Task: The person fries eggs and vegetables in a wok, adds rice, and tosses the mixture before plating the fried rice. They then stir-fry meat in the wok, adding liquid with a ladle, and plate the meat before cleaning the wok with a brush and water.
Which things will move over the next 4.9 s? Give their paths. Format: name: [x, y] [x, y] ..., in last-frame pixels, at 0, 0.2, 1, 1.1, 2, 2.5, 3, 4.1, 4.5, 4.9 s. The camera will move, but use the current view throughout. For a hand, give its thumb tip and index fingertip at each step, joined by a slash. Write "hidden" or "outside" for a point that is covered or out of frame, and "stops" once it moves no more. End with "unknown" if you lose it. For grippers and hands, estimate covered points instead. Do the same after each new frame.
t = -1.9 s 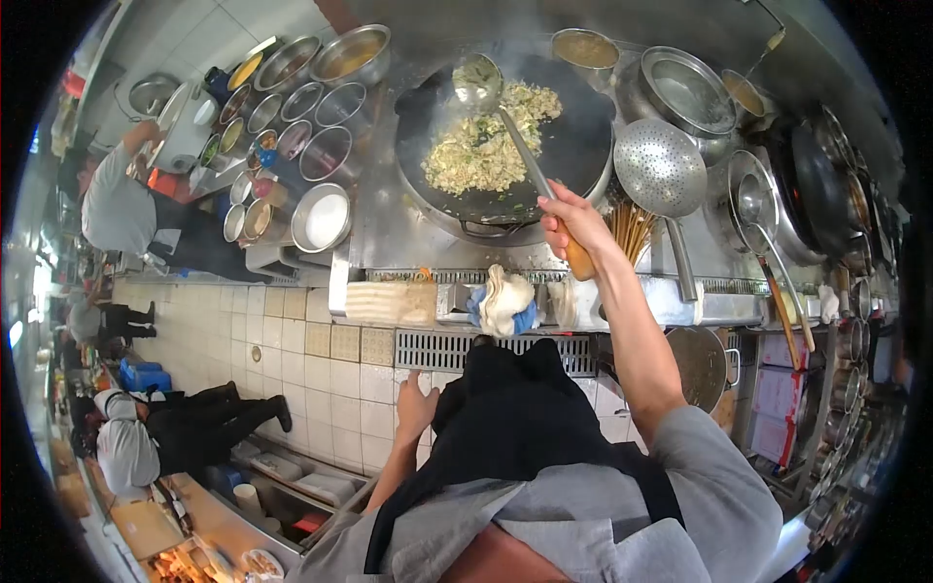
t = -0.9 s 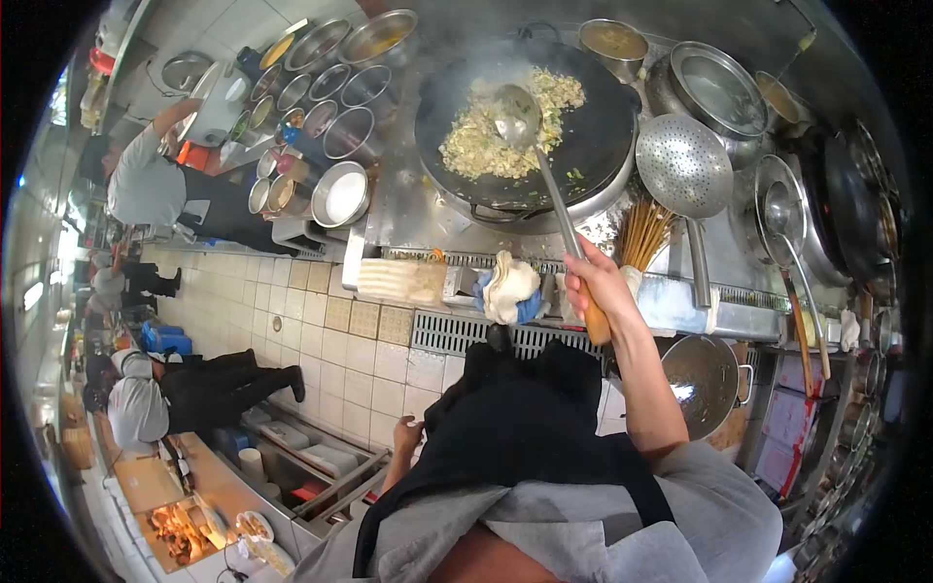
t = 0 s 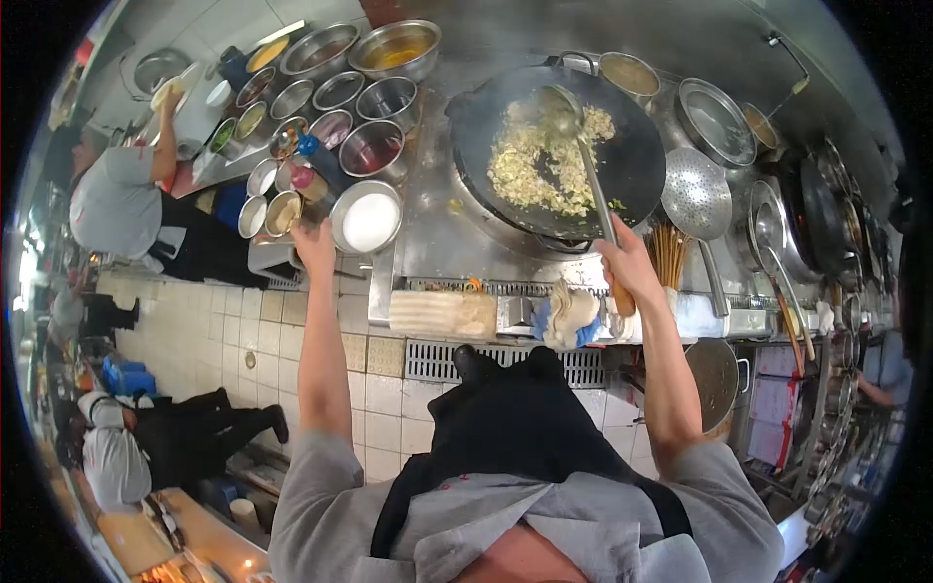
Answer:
black wok: [557, 152] [557, 152] [557, 152] [557, 152] [557, 152] [557, 152] [557, 152] [559, 156] [566, 170] [564, 198]
steel ladle with wooden handle: [592, 181] [562, 179] [622, 247] [624, 211] [635, 237] [624, 283] [601, 237] [646, 225] [670, 291] [668, 236]
sauce bottle with pink cap: [312, 194] [310, 188] [259, 194] [296, 180] [489, 227] [353, 228] [298, 177] [307, 184] stops
left hand: [328, 221]/[299, 219] [325, 193]/[294, 195] [285, 189]/[255, 191] [326, 180]/[284, 170] [465, 242]/[466, 200] [368, 233]/[343, 204] [311, 175]/[284, 172] [584, 258]/[576, 240] [605, 281]/[581, 289] [591, 330]/[570, 338]
right hand: [599, 245]/[605, 217] [583, 253]/[589, 215] [646, 318]/[650, 273] [640, 288]/[645, 247] [661, 306]/[662, 267] [661, 362]/[662, 316] [620, 325]/[634, 293] [671, 285]/[671, 251] [714, 379]/[709, 332] [692, 322]/[698, 278]

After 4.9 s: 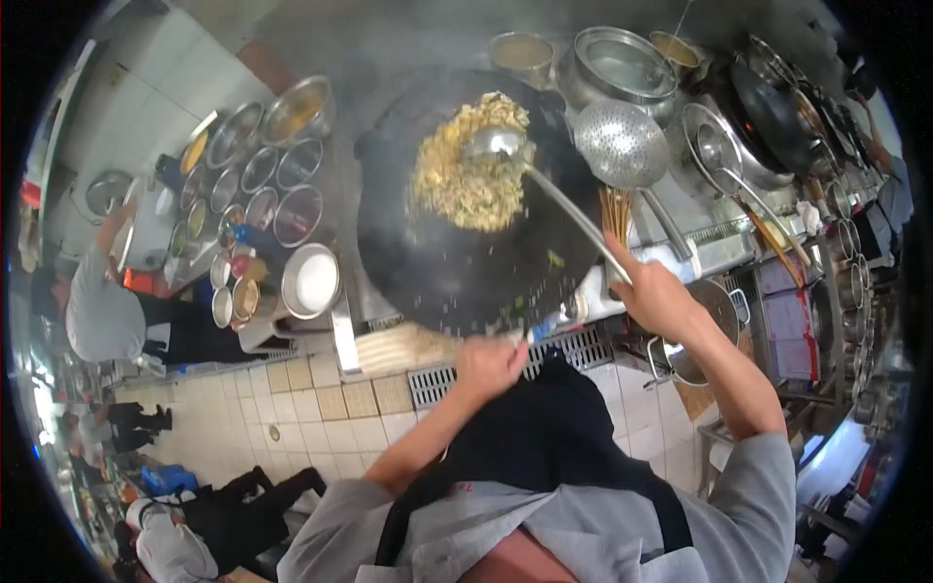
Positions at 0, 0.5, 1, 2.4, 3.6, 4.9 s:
black wok: [478, 201] [472, 175] [464, 158] stops
steel ladle with wooden handle: [569, 207] [558, 210] [532, 204] [522, 225] [522, 165] [571, 243]
white cloth: [520, 313] [520, 313] [520, 313] [445, 377] [459, 386] [460, 256]
left hand: [524, 326]/[506, 340] [520, 293]/[501, 307] [488, 248]/[478, 249] [441, 371]/[457, 364] [456, 376]/[465, 368] [454, 235]/[464, 240]
right hand: [625, 286]/[618, 238] [620, 274]/[607, 230] [570, 264]/[564, 250] [546, 278]/[544, 271] [541, 205]/[535, 185] [610, 316]/[610, 276]

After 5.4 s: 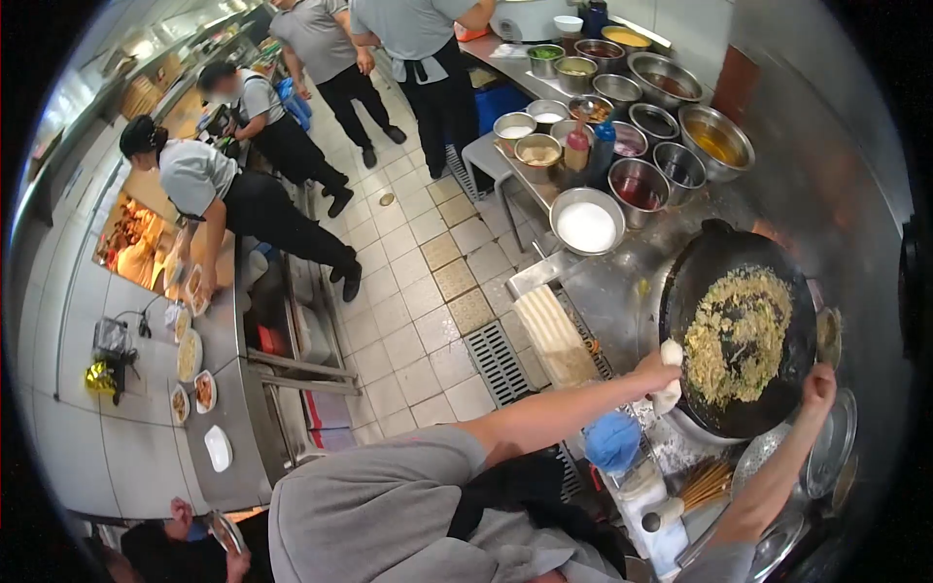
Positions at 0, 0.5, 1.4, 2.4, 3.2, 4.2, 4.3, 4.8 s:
black wok: [739, 332] [742, 340] [742, 340] [742, 340] [731, 360] [720, 377] [721, 377] [698, 383]
steel ladle with wooden handle: [824, 357] [810, 464] [751, 385] [751, 429] [703, 481] [714, 488] [720, 493] [638, 504]
white cloth: [668, 375] [524, 383] [603, 397] [631, 381] [649, 410] [628, 397] [611, 419] [596, 390]
left hand: [678, 370]/[670, 352] [537, 383]/[539, 369] [608, 400]/[616, 385] [644, 365]/[644, 373] [652, 409]/[655, 408] [634, 404]/[641, 396] [617, 422]/[631, 406] [610, 393]/[610, 390]
right hand: [823, 364]/[822, 373] [795, 472]/[796, 473] [711, 432]/[730, 417] [692, 496]/[724, 480] [655, 548]/[689, 525] [647, 542]/[676, 528] [646, 541]/[674, 529] [553, 568]/[582, 539]

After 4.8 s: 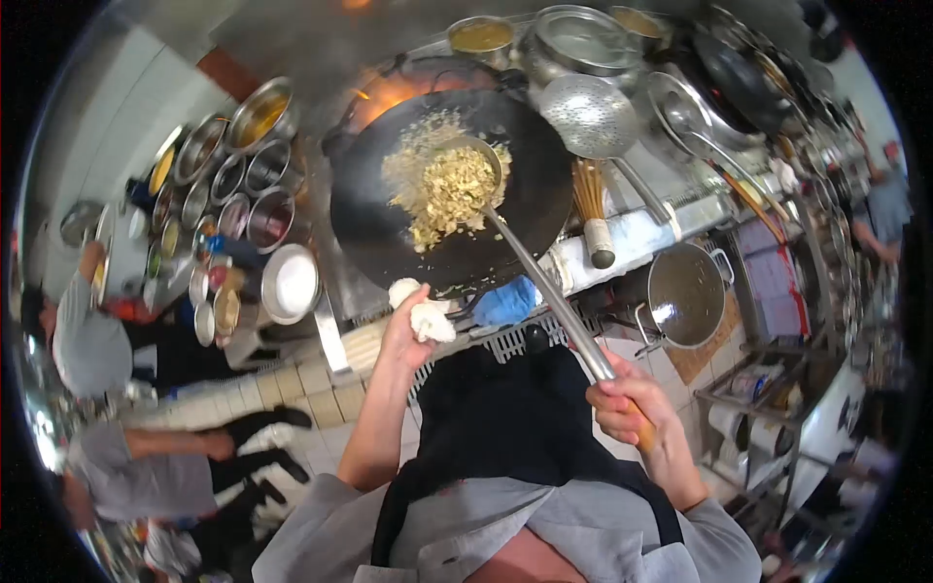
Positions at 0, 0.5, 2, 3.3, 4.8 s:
black wok: [450, 192] [453, 375] outside outside outside
steel ladle with wooden handle: [542, 283] [491, 539] outside outside outside
white cloth: [423, 310] [373, 453] outside outside outside
left hand: [428, 297]/[427, 295] [375, 445]/[379, 440] outside outside outside
right hand: [603, 386]/[577, 348] [472, 575]/[484, 542] outside outside outside

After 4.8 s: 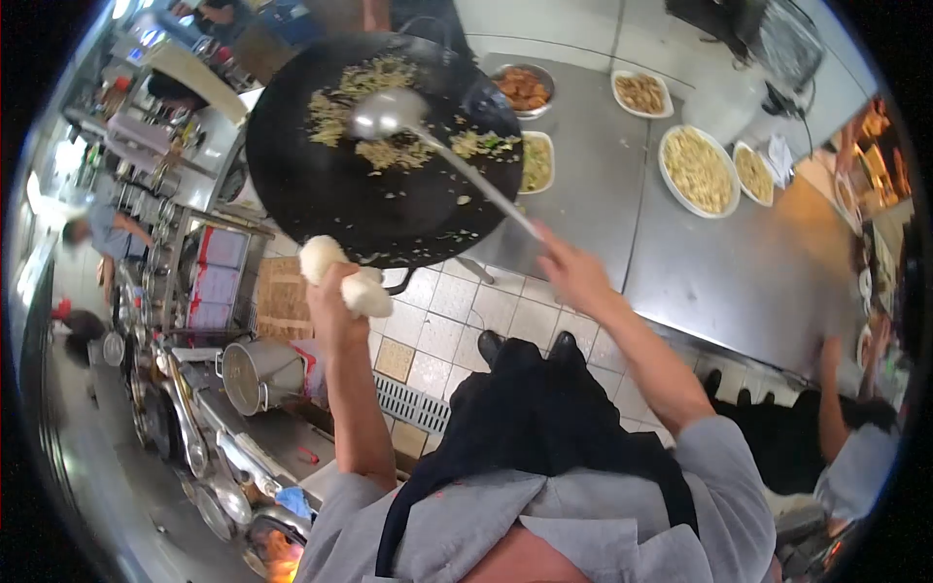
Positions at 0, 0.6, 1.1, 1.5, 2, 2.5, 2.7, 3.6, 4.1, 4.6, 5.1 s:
black wok: [385, 150] [387, 150] [382, 151] [389, 147] [380, 142] [381, 139] [383, 142] [376, 176] [333, 377] [317, 557] [322, 566]
steel ladle with wooden handle: [474, 176] [439, 204] [497, 198] [517, 215] [558, 226] [546, 201] [561, 216] [608, 183] [398, 327] [340, 347] [204, 459]
white cloth: [345, 277] [355, 265] [343, 270] [340, 262] [338, 256] [317, 247] [330, 248] [358, 279] [354, 489] [348, 578] [335, 563]
left hand: [347, 267]/[342, 260] [359, 257]/[344, 240] [347, 262]/[333, 244] [344, 252]/[334, 238] [340, 248]/[329, 233] [322, 237]/[316, 228] [332, 240]/[326, 230] [354, 269]/[343, 264] [342, 482]/[340, 482] [336, 578]/[338, 579] [331, 570]/[332, 569]
right hand: [550, 261]/[541, 222] [524, 296]/[517, 255] [564, 281]/[559, 240] [583, 291]/[574, 256] [612, 317]/[606, 277] [609, 296]/[601, 257] [623, 304]/[614, 266] [671, 253]/[664, 223] [490, 366]/[512, 361] [386, 381]/[400, 377] [246, 449]/[244, 446]

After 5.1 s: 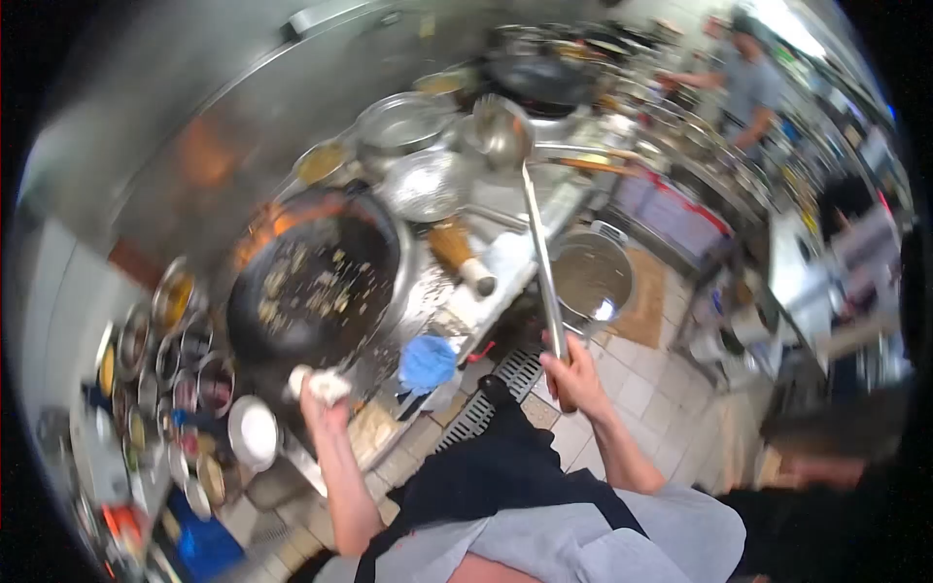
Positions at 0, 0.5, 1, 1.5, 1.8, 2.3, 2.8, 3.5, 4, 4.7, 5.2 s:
black wok: [313, 294] [320, 271] stops
steel ladle with wooden handle: [536, 239] [350, 160] [417, 127] [429, 167] [449, 210] [426, 147] [423, 175] [348, 273] [416, 137] [429, 236] [446, 225]
white cloth: [319, 385] [354, 376] [380, 446] [402, 496] [435, 503] [461, 525] [493, 527] [452, 523] [481, 532] [416, 508] [419, 514]
left hand: [307, 370]/[310, 378] [346, 367]/[346, 367] [465, 500]/[455, 511] [401, 486]/[390, 497] [436, 496]/[422, 507] [462, 519]/[457, 536] [480, 518]/[474, 537] [452, 515]/[441, 531] [484, 521]/[479, 535] [415, 501]/[403, 511] [419, 507]/[409, 519]
right hand: [543, 360]/[545, 344] [362, 182]/[365, 181] [423, 158]/[422, 156] [489, 187]/[502, 195] [541, 230]/[518, 225] [449, 154]/[449, 156] [493, 189]/[494, 195] [401, 286]/[388, 281] [429, 156]/[432, 158] [519, 263]/[490, 256] [507, 291]/[496, 260]

